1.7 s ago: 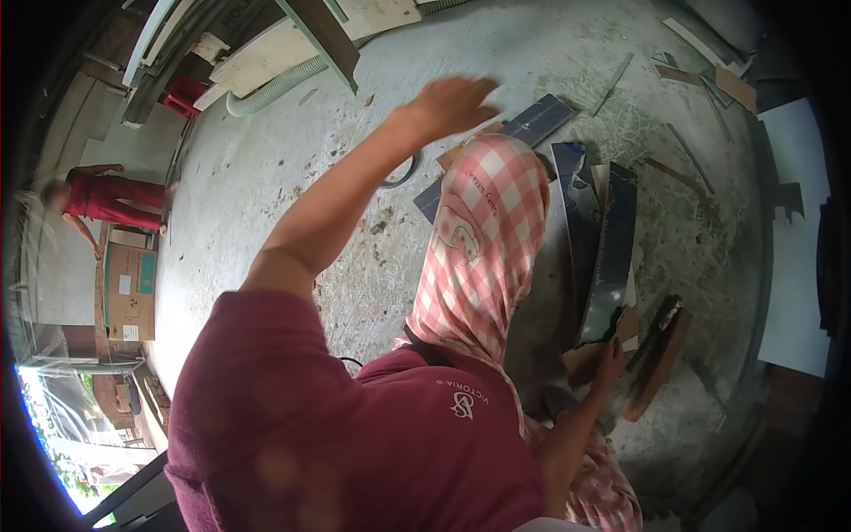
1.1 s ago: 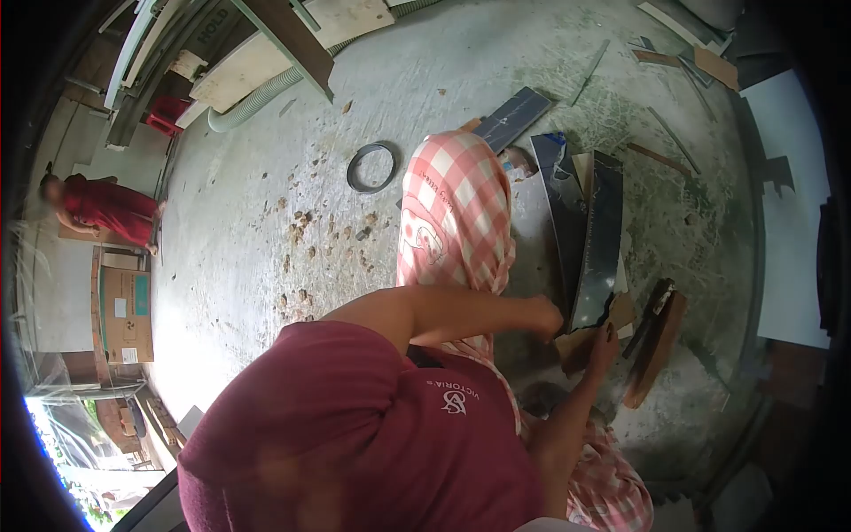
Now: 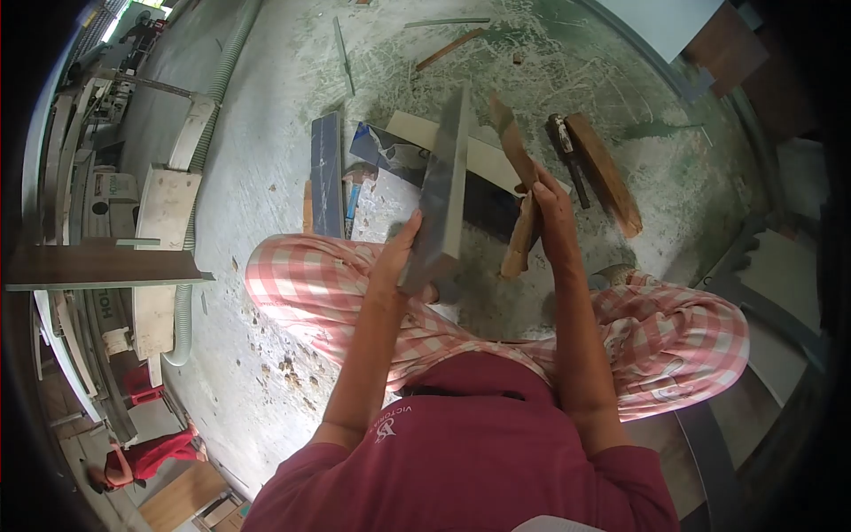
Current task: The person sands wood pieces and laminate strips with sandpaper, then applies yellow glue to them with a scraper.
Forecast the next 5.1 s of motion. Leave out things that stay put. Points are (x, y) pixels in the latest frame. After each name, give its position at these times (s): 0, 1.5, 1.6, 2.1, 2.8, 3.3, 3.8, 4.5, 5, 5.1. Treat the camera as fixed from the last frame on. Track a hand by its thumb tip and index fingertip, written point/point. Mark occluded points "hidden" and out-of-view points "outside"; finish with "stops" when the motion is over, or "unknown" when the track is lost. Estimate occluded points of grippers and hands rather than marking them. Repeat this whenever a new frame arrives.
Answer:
torn brown sandpaper sheet: (524, 199) (452, 196) (447, 189) (387, 191) (488, 202) (398, 180) (456, 188) (543, 215) (477, 197) (302, 149)
dark gray laminated board: (441, 193) (397, 204) (387, 205) (359, 219) (344, 205) (372, 202) (375, 192) (422, 200) (393, 176) (483, 194)
left hand: (414, 213)/(442, 217) (340, 223)/(355, 218) (332, 226)/(345, 220) (227, 238)/(264, 231) (215, 208)/(264, 208) (238, 196)/(301, 196) (280, 197)/(295, 194) (337, 243)/(319, 154) (272, 177)/(245, 111) (273, 186)/(236, 118)
right hand: (540, 182)/(525, 161) (458, 194)/(453, 168) (455, 197)/(453, 171) (412, 236)/(407, 195) (502, 167)/(501, 151) (421, 222)/(415, 190) (478, 154)/(464, 126) (549, 194)/(549, 186) (493, 140)/(478, 129) (363, 199)/(350, 167)

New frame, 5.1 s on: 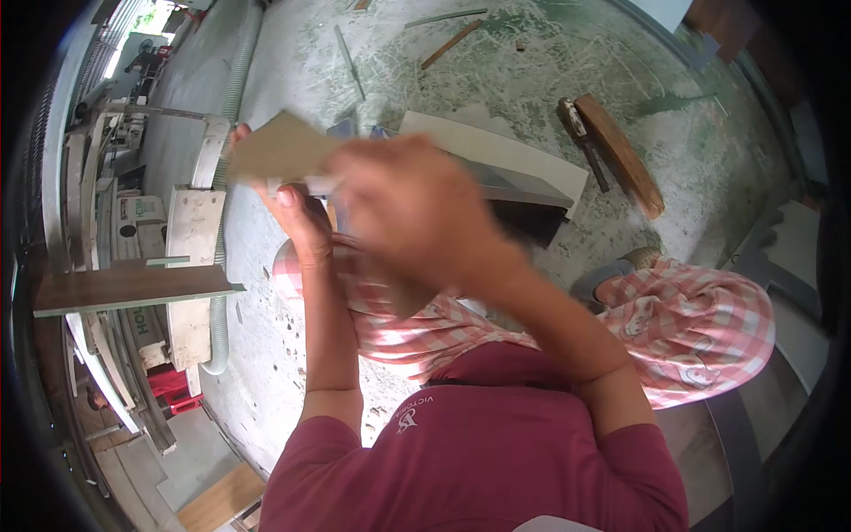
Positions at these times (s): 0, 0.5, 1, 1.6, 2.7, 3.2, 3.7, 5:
torn brown sandpaper sheet: (299, 157) (502, 215) (415, 136) (552, 210) (566, 193) (550, 217) (545, 201) (541, 191)
dark gray laminated board: (485, 180) (410, 175) (410, 168) (415, 162) (323, 191) (338, 182) stops
dark laminated board with blue-printed film: (525, 219) (525, 219) (525, 219) (525, 219) (525, 219) (525, 219) (525, 219) (424, 187)
left hand: (277, 192)/(244, 136) (286, 186)/(239, 135) (260, 170)/(262, 131) (359, 158)/(370, 161) (282, 221)/(296, 203) (280, 214)/(294, 203) (452, 180)/(464, 185) (507, 213)/(508, 227)
right hand: (359, 196)/(346, 167) (514, 200)/(507, 183) (439, 173)/(437, 150) (551, 197)/(552, 187) (580, 183)/(572, 188) (561, 196)/(562, 187) (550, 207)/(557, 189) (538, 207)/(552, 192)

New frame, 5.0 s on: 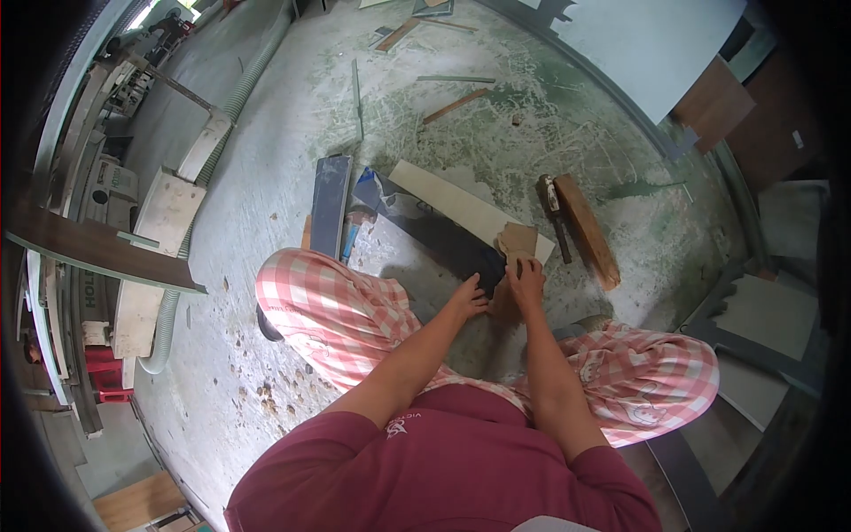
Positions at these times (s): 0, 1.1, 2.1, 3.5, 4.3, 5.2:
torn brown sandpaper sheet: (513, 255) (515, 252) (499, 257) (479, 137) (446, 141) (451, 140)
dark laminated board with blue-printed film: (432, 231) (436, 233) (431, 217) (439, 171) (410, 157) (403, 148)
left hand: (479, 271)/(476, 284) (482, 269)/(475, 283) (451, 238)/(452, 238) (402, 167)/(380, 145) (363, 145)/(348, 118) (370, 129)/(354, 82)
right hand: (508, 269)/(522, 258) (512, 265)/(523, 258) (502, 241)/(491, 249) (475, 187)/(483, 133) (455, 185)/(452, 144) (451, 162)/(462, 133)

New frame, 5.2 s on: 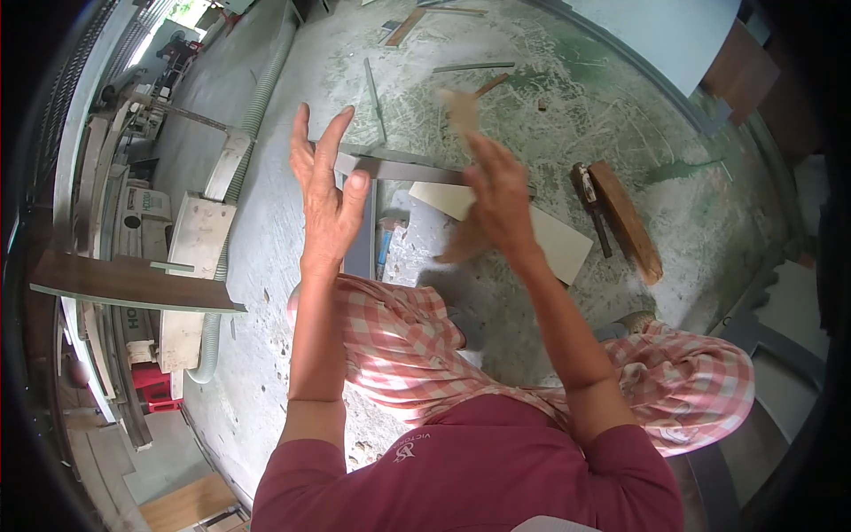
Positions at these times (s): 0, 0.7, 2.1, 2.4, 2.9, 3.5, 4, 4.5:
torn brown sandpaper sheet: (468, 153) (516, 220) (527, 241) (479, 173) (485, 154) (541, 211) (445, 173) (550, 219)
dark laminated board with blue-printed film: (415, 173) (425, 168) (412, 195) (407, 192) (431, 191) (426, 201) (426, 215) (426, 183)
left hand: (368, 170)/(345, 113) (325, 158)/(313, 105) (315, 186)/(325, 181) (336, 205)/(340, 177) (349, 196)/(353, 149) (347, 210)/(350, 189) (357, 232)/(360, 213) (353, 179)/(329, 168)
right hand: (470, 177)/(479, 143) (514, 191)/(512, 185) (531, 217)/(537, 212) (486, 164)/(485, 142) (486, 166)/(489, 150) (546, 176)/(539, 175) (460, 197)/(458, 175) (544, 193)/(543, 183)

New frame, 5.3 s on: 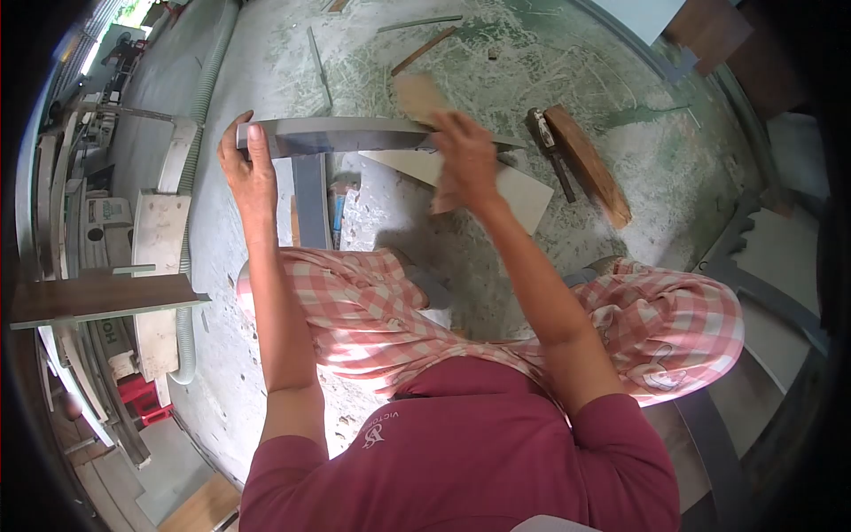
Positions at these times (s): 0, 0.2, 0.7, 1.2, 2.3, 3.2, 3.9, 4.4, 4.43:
torn brown sandpaper sheet: (429, 117) (521, 189) (245, 134) (495, 189) (520, 191) (530, 203) (525, 182) (528, 198) (529, 199)
dark laminated board with blue-printed film: (383, 136) (386, 136) (442, 151) (369, 140) (387, 142) (385, 139) (256, 195) (310, 223) (308, 224)
left hand: (254, 124)/(247, 112) (256, 125)/(249, 114) (266, 147)/(253, 107) (264, 130)/(226, 108) (270, 130)/(234, 122) (288, 147)/(305, 144) (225, 302)/(230, 282) (292, 309)/(302, 289) (286, 306)/(296, 287)
right hand: (438, 138)/(440, 118) (525, 160)/(526, 154) (288, 150)/(286, 122) (491, 162)/(491, 156) (516, 165)/(519, 169) (526, 170)/(529, 172) (539, 152)/(541, 146) (536, 178)/(536, 181) (535, 180)/(536, 184)

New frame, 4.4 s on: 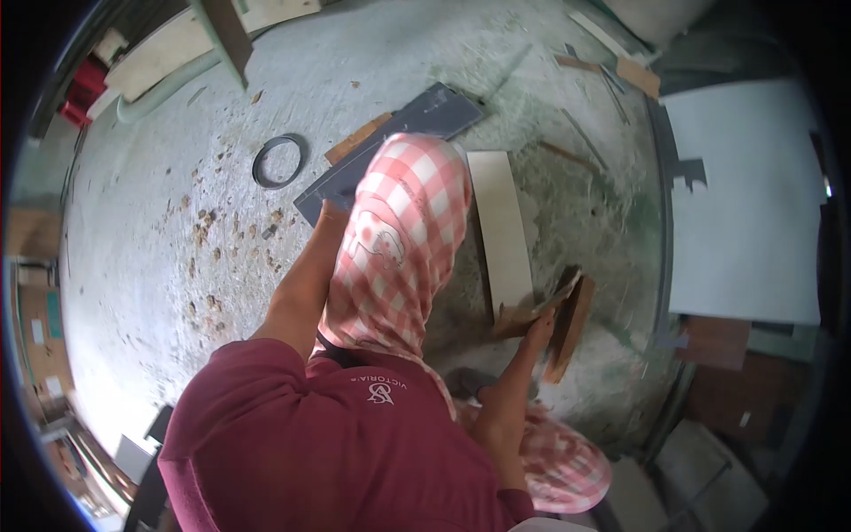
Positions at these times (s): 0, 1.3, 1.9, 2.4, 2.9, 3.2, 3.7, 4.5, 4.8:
torn brown sandpaper sheet: (535, 313) (514, 317) (516, 317) (514, 318) (517, 317) (529, 297) (608, 278) (581, 232) (508, 266)
dark laminated board with blue-printed film: (382, 144) (423, 133) stops
cream laminated board: (503, 234) (501, 230) (512, 227) (524, 227) (537, 218) (561, 175) (625, 220) (555, 208) (530, 191)
left hand: (304, 175)/(324, 172) (482, 207)/(475, 216) (508, 196)/(487, 202) (522, 211)/(507, 211) (537, 205)/(529, 207) (559, 188)/(552, 184) (575, 225)/(571, 196) (640, 160)/(620, 168) (587, 123)/(575, 134)
right hand: (554, 309)/(546, 309) (510, 315)/(531, 316) (516, 314)/(531, 318) (518, 316)/(529, 320) (530, 306)/(534, 309) (547, 289)/(553, 288) (643, 273)/(649, 257) (591, 233)/(600, 220) (530, 252)/(527, 249)

